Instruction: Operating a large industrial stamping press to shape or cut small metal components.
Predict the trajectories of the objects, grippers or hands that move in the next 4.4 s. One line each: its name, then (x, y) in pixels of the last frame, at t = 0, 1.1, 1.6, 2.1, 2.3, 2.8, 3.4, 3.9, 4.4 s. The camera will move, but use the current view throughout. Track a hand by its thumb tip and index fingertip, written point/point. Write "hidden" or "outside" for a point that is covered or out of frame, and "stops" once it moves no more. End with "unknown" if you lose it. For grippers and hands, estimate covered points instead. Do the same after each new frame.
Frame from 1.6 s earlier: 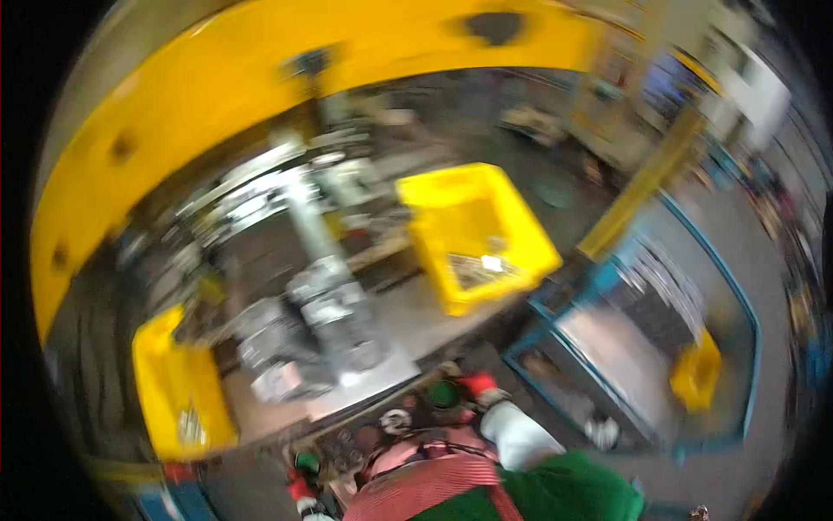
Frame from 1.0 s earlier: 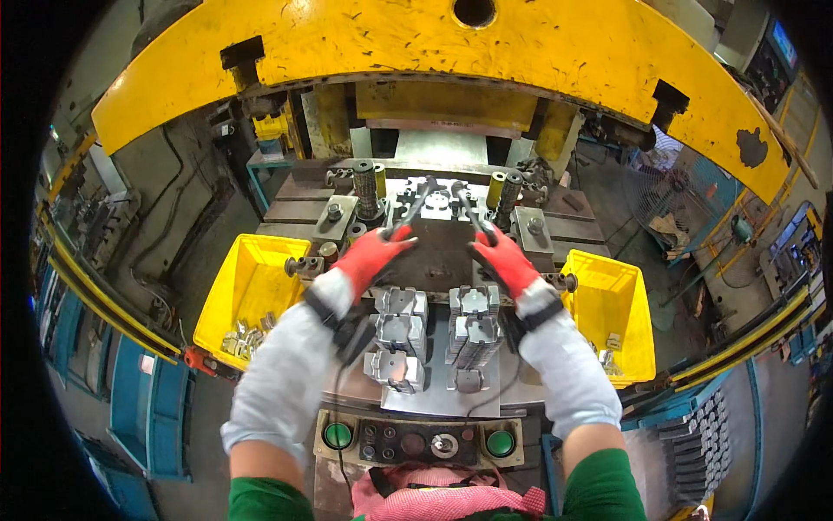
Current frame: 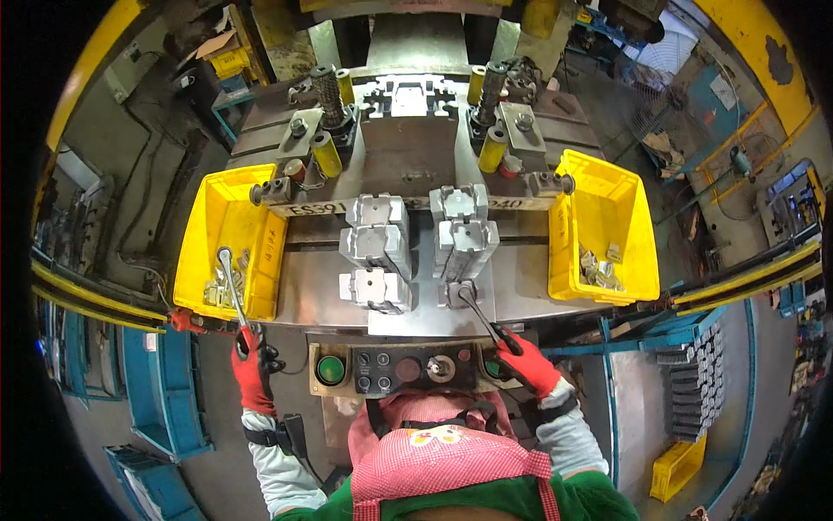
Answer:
metal pick-up wand with round tip: (236, 293) (275, 331) (267, 361) (302, 356) (297, 350) (296, 349) (297, 358) (343, 125) (255, 212)
metal pick-up wand with round tip: (484, 319) (432, 100) (448, 104) (551, 344) (523, 340) (523, 341) (532, 344) (476, 114) (598, 171)
flat notched metal blank: (461, 294) (415, 89) (409, 100) (409, 100) (409, 100) (409, 100) hidden hidden hidden
left hand: (253, 335)/(256, 338) (299, 370)/(293, 365) (293, 388)/(284, 385) (323, 362)/(312, 367) (335, 372)/(299, 362) (331, 370)/(297, 367) (321, 375)/(308, 379) (340, 167)/(340, 166) (267, 246)/(267, 235)
right hand: (497, 352)/(499, 332) (439, 121)/(438, 126) (447, 131)/(452, 128) (531, 360)/(544, 355) (504, 363)/(528, 354) (503, 361)/(524, 355) (526, 355)/(536, 347) (485, 159)/(489, 135) (585, 236)/(597, 212)

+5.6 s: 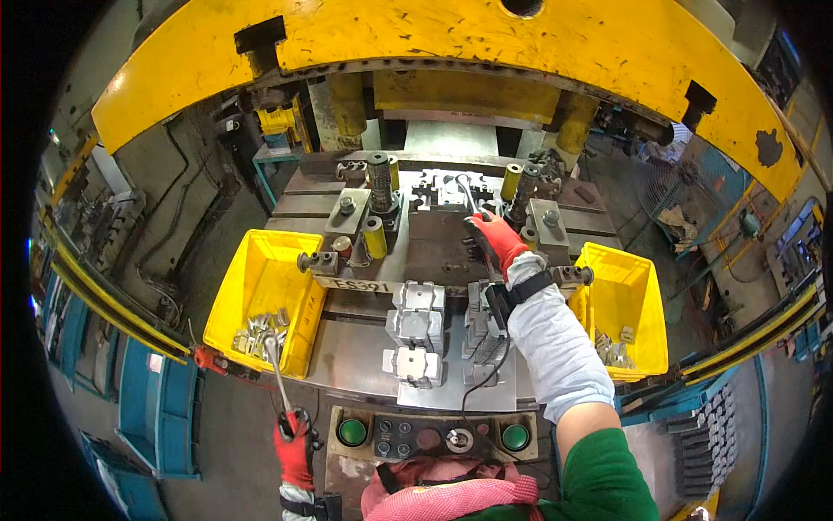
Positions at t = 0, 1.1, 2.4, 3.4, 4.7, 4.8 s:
metal pick-up wand with round tip: (279, 378) (321, 415) (319, 410) (333, 236) (270, 384) (271, 384)
metal pick-up wand with round tip: (470, 199) (575, 418) (539, 418) (597, 254) (463, 206) (463, 207)
flat notched metal blank: (483, 375) (483, 375) (483, 375) (483, 375) (451, 191) (451, 191)
left hand: (301, 418)/(297, 415) (343, 428)/(334, 432) (340, 428)/(327, 430) (336, 280)/(332, 272) (294, 422)/(291, 418) (293, 423)/(290, 419)
right hand: (467, 218)/(470, 219) (556, 433)/(573, 428) (522, 432)/(537, 428) (584, 306)/(600, 280) (456, 228)/(465, 222) (458, 228)/(466, 223)

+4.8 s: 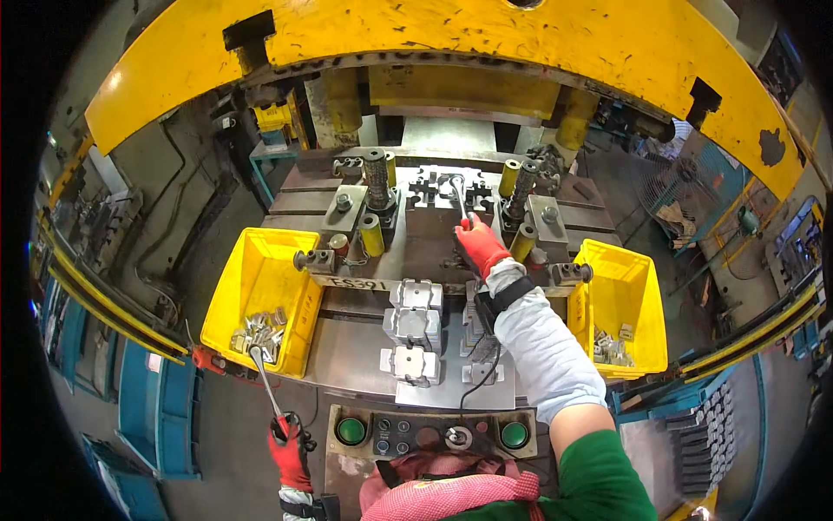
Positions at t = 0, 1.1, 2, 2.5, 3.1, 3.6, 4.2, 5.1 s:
metal pick-up wand with round tip: (268, 384) (310, 408) (270, 426) (435, 197) (254, 332) (250, 358) (275, 404) (315, 407)
metal pick-up wand with round tip: (461, 203) (538, 414) (619, 415) (470, 196) (620, 358) (516, 393) (465, 200) (536, 414)
flat notched metal blank: (482, 374) (482, 374) (482, 374) (482, 374) (482, 374) (486, 368) (448, 186) (441, 186)
left hand: (291, 422)/(288, 419) (345, 430)/(318, 423) (297, 437)/(294, 439) (438, 218)/(433, 225) (272, 367)/(265, 368) (277, 402)/(273, 398) (302, 438)/(292, 431) (338, 424)/(320, 425)
right hand: (455, 225)/(464, 220) (516, 434)/(540, 426) (595, 425)/(599, 424) (469, 220)/(479, 213) (606, 391)/(622, 374) (531, 424)/(533, 400) (470, 218)/(469, 219) (517, 431)/(539, 427)

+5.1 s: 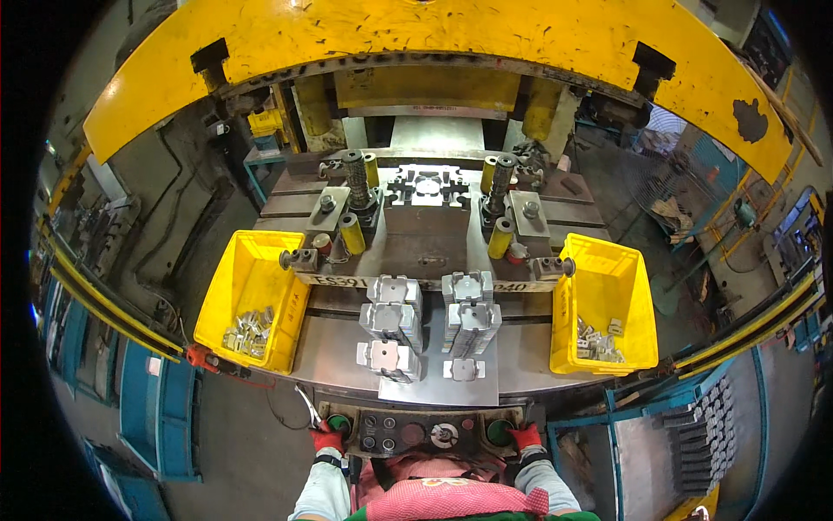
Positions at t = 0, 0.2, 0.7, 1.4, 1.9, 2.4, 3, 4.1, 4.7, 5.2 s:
metal pick-up wand with round tip: (307, 405) (309, 406) (307, 404) (255, 317) (406, 181) (255, 349) (260, 362) (300, 413) (310, 406) (308, 404)
metal pick-up wand with round tip: (527, 412) (526, 412) (527, 413) (633, 327) (462, 181) (576, 371) (496, 269) (642, 353) (528, 413) (527, 412)
flat notched metal blank: (463, 370) (463, 370) (463, 370) (463, 370) (463, 370) (463, 370) (469, 233) (430, 186) (430, 186) hidden
left hand: (329, 422)/(312, 423) (330, 422)/(311, 424) (337, 426)/(315, 424) (283, 370)/(268, 359) (403, 214)/(399, 217) (262, 378)/(262, 384) (279, 406)/(281, 395) (323, 429)/(315, 432) (327, 422)/(313, 423) (331, 425)/(308, 422)
right hand: (507, 430)/(531, 425) (506, 430)/(530, 424) (505, 430)/(529, 424) (608, 358)/(610, 350) (463, 214)/(472, 207) (564, 408)/(580, 388) (511, 316)/(507, 299) (600, 376)/(618, 367) (506, 432)/(530, 426) (506, 430)/(528, 427)

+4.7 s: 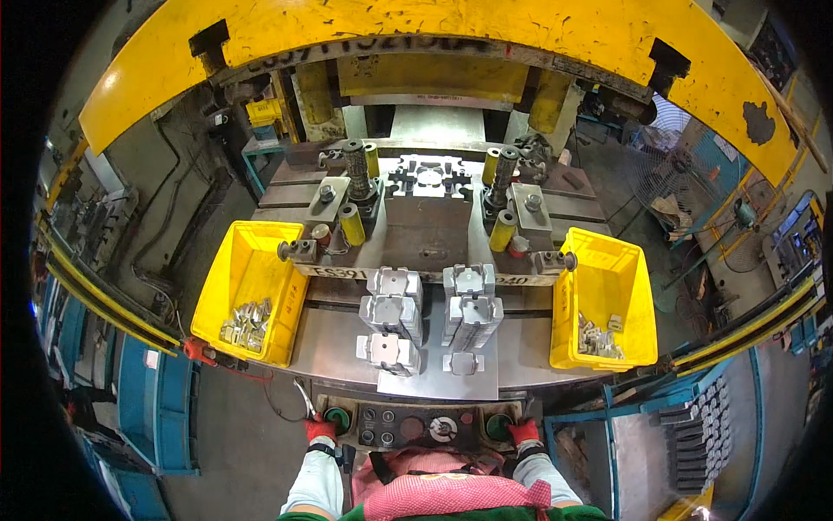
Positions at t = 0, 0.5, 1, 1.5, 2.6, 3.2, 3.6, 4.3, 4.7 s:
metal pick-up wand with round tip: (307, 399) (306, 397) (287, 418) (404, 184) (247, 331) (259, 339) (260, 370) (305, 415) (304, 410)
metal pick-up wand with round tip: (526, 408) (525, 406) (566, 408) (453, 186) (515, 342) (508, 263) (449, 186) (585, 414) (529, 405)
flat notched metal blank: (463, 363) (463, 363) (463, 363) (463, 363) (463, 363) (477, 230) (433, 178) stops
left hand: (325, 415)/(311, 416) (328, 418)/(306, 415) (307, 428)/(304, 430) (396, 214)/(391, 224) (261, 370)/(261, 373) (278, 381)/(275, 380) (282, 408)/(275, 404) (329, 433)/(320, 429) (342, 434)/(320, 420)
right hand: (504, 426)/(527, 421) (504, 425)/(526, 421) (558, 418)/(561, 418) (459, 218)/(467, 210) (521, 393)/(528, 359) (533, 315)/(528, 293) (457, 207)/(459, 206) (563, 421)/(583, 419) (504, 425)/(531, 419)

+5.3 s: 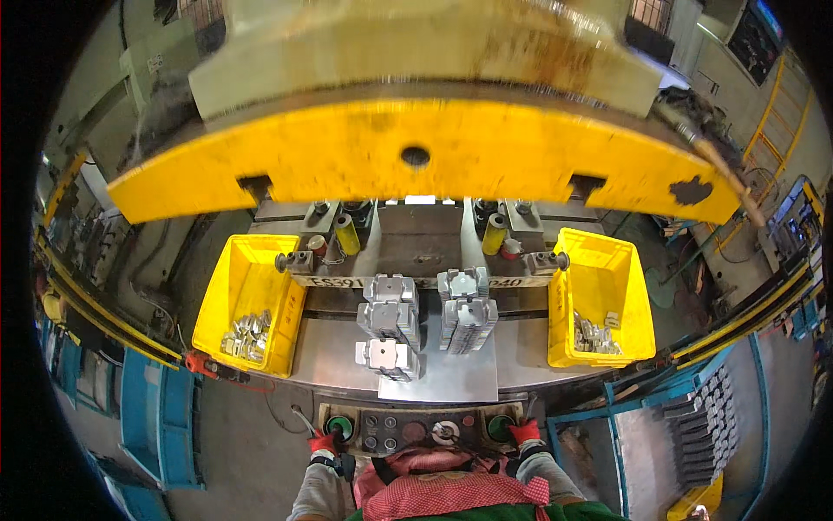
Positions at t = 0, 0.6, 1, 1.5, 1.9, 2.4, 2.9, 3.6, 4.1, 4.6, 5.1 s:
metal pick-up wand with round tip: (305, 421) (273, 422) (362, 210) (336, 213) (257, 358) (261, 348) (269, 360) (308, 418) (308, 410) (306, 407) (282, 423)
metal pick-up wand with round tip: (530, 409) (593, 404) (474, 208) (529, 212) (589, 360) (422, 351) (437, 193) (602, 408) (531, 407) (530, 408) (584, 411)
flat notched metal blank: (383, 354) (383, 354) (383, 354) (383, 354) (383, 354) (391, 320) (423, 187) (423, 187) (423, 187) hidden hidden
left hand: (338, 432)/(314, 433) (292, 433)/(292, 436) (350, 250)/(343, 246) (331, 258)/(328, 251) (264, 385)/(257, 391) (279, 384)/(274, 383) (288, 398)/(280, 395) (323, 431)/(319, 436) (335, 426)/(311, 427) (334, 427)/(314, 426) (303, 440)/(300, 444)
right hand: (506, 427)/(529, 420) (573, 412)/(584, 414) (488, 252)/(494, 232) (537, 267)/(542, 241) (576, 396)/(593, 373) (460, 394)/(459, 354) (449, 207)/(450, 210) (573, 418)/(585, 417) (508, 429)/(537, 418) (507, 427)/(532, 420) (571, 418)/(576, 422)

